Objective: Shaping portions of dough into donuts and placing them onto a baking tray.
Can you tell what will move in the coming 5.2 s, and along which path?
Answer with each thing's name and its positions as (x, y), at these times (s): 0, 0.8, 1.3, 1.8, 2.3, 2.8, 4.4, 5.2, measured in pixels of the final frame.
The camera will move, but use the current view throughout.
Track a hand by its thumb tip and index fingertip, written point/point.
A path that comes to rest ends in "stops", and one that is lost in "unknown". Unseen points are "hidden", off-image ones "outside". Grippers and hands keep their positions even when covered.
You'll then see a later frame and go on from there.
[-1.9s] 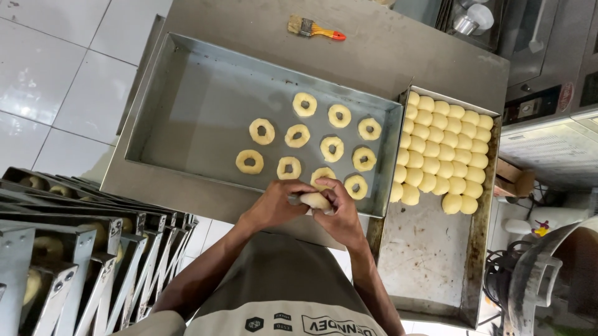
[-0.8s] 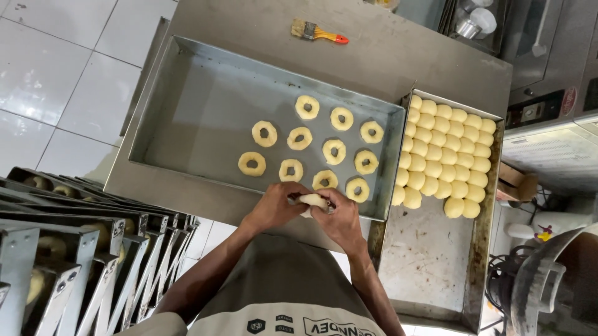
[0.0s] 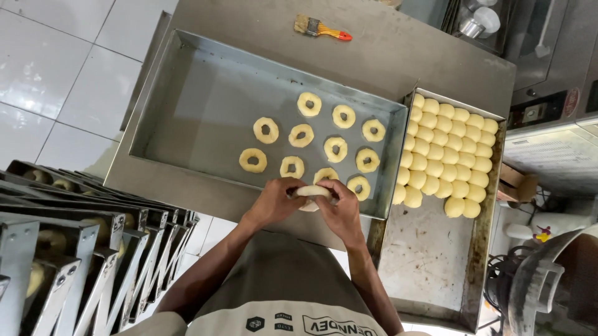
pale yellow dough piece: (312, 196) (307, 197) (312, 197) (314, 194) (316, 197) (287, 107) (280, 94) (280, 94)
left hand: (306, 199)/(309, 189) (305, 196)/(306, 189) (310, 205)/(314, 172) (313, 201)/(316, 175) (310, 200)/(313, 193) (292, 113)/(290, 107) (278, 170)/(293, 147) (295, 263)/(297, 257)
right hand: (316, 195)/(318, 185) (313, 199)/(316, 176) (310, 206)/(311, 189) (320, 203)/(322, 171) (316, 202)/(319, 183) (338, 215)/(349, 195) unknown

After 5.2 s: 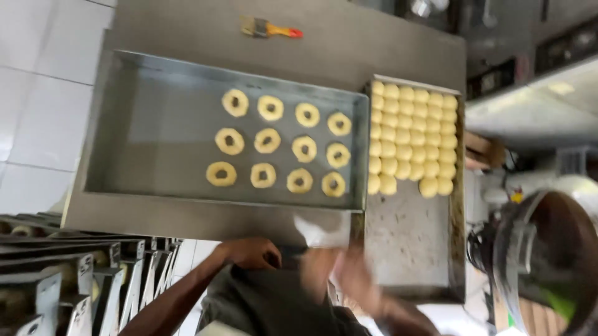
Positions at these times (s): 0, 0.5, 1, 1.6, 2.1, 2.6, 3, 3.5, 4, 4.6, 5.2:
pale yellow dough piece: (388, 185) (387, 181) (392, 202) (381, 223) (296, 200) (288, 196) (290, 195) (297, 196) (298, 200) (294, 202) (292, 203)
left hand: (273, 272)/(275, 266) (271, 253)/(273, 246) (301, 231)/(303, 221) (328, 239)/(334, 218) (300, 203)/(296, 189) (287, 203)/(276, 169) (289, 204)/(267, 161) (292, 205)/(264, 155) (287, 203)/(270, 160) (291, 214)/(295, 194) (285, 212)/(286, 199)
right hand: (343, 235)/(332, 244) (393, 175)/(397, 182) (399, 202)/(406, 205) (383, 233)/(396, 220) (302, 211)/(304, 190) (292, 205)/(299, 184) (293, 204)/(312, 177) (298, 204)/(317, 176) (311, 209)/(314, 179) (294, 213)/(299, 184) (297, 207)/(298, 188)

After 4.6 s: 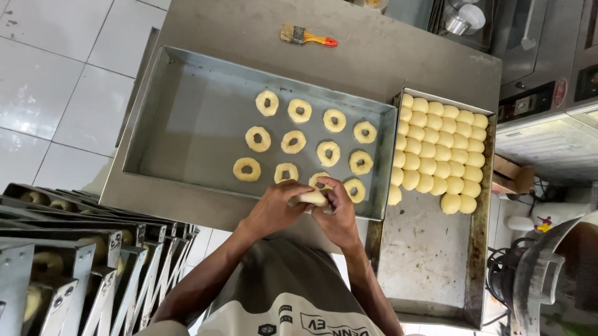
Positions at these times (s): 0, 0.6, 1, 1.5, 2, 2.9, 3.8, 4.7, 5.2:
pale yellow dough piece: (312, 198) (309, 199) (307, 199) (308, 203) (308, 194) (309, 188) (307, 203) (265, 205) (232, 158)
left hand: (309, 208)/(314, 189) (303, 207)/(304, 194) (302, 203)/(305, 176) (303, 212)/(305, 164) (310, 205)/(307, 167) (306, 195)/(306, 175) (304, 205)/(305, 192) (259, 203)/(259, 186) (219, 202)/(209, 181)
right hand: (312, 208)/(318, 180) (315, 202)/(317, 184) (307, 204)/(309, 188) (308, 211)/(306, 184) (311, 201)/(309, 190) (311, 195)/(310, 185) (308, 205)/(305, 200) (270, 202)/(265, 196) (229, 161)/(233, 155)

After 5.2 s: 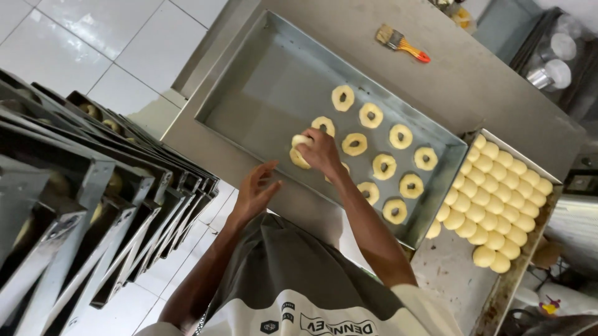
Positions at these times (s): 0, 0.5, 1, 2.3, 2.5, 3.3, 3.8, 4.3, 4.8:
pale yellow dough piece: (302, 144) (267, 141) (277, 135) (275, 141) stops
pale yellow dough piece: (433, 230) (433, 230) (433, 230) (442, 252) (455, 294) (389, 212) (389, 212) (383, 215) (375, 221)
left hand: (281, 183)/(277, 159) (270, 181)/(265, 162) (275, 168)/(272, 149) (350, 205)/(353, 190) (350, 205)/(352, 191) (384, 221)/(386, 178) (383, 219)/(391, 180) (375, 215)/(383, 187) (367, 234)/(377, 216)
right hand: (298, 146)/(301, 140) (264, 135)/(269, 133) (279, 140)/(281, 122) (440, 252)/(444, 251) (449, 286)/(458, 286) (381, 219)/(405, 200) (381, 219)/(412, 208) (385, 226)/(397, 203) (370, 230)/(382, 206)

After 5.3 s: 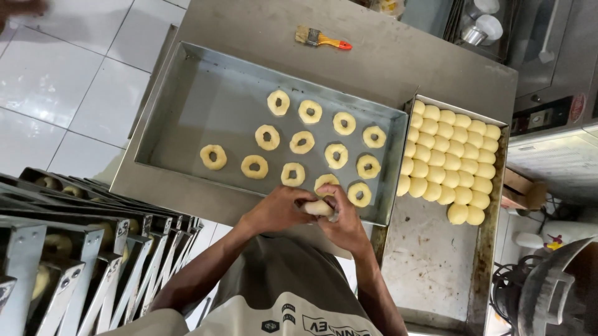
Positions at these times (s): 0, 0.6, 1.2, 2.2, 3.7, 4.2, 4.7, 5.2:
pale yellow dough piece: (318, 208) (313, 198) (313, 202) (300, 208) (188, 150) stops
pale yellow dough piece: (457, 214) (457, 214) (457, 214) (457, 214) (457, 214) (457, 217) (467, 207) (367, 219)
left hand: (315, 219)/(317, 203) (311, 203)/(314, 188) (307, 204)/(308, 194) (296, 207)/(295, 200) (183, 145)/(184, 130) (220, 163)/(244, 157) (267, 187)/(269, 175) (348, 220)/(355, 197)
right hand: (319, 214)/(321, 191) (319, 202)/(320, 187) (311, 205)/(313, 192) (303, 204)/(300, 194) (358, 209)/(358, 197) (462, 222)/(463, 224) (470, 214)/(476, 214) (373, 227)/(379, 211)

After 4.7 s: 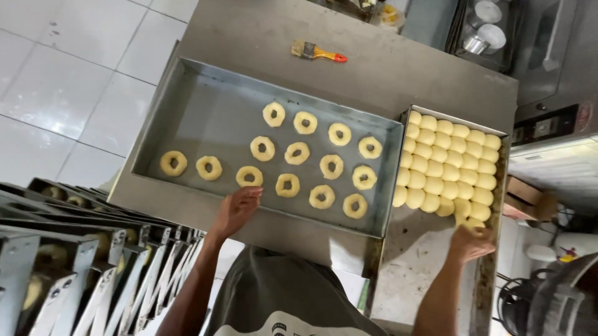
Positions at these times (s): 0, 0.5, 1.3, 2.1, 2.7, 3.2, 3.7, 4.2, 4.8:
pale yellow dough piece: (465, 222) (355, 235) (316, 217) (313, 215) (310, 216) (313, 206) (311, 216) (312, 216) (304, 212)
left hand: (256, 201)/(259, 189) (336, 236)/(344, 212) (315, 225)/(321, 200) (308, 222)/(316, 210) (309, 221)/(315, 199) (311, 213)/(315, 187) (309, 219)/(312, 203) (303, 220)/(308, 209) (308, 216)/(307, 202)
right hand: (469, 229)/(475, 229) (364, 243)/(368, 226) (317, 224)/(341, 196) (321, 230)/(330, 197) (316, 222)/(315, 212) (324, 215)/(321, 203) (316, 221)/(325, 195) (319, 218)/(318, 207) (311, 221)/(319, 192)

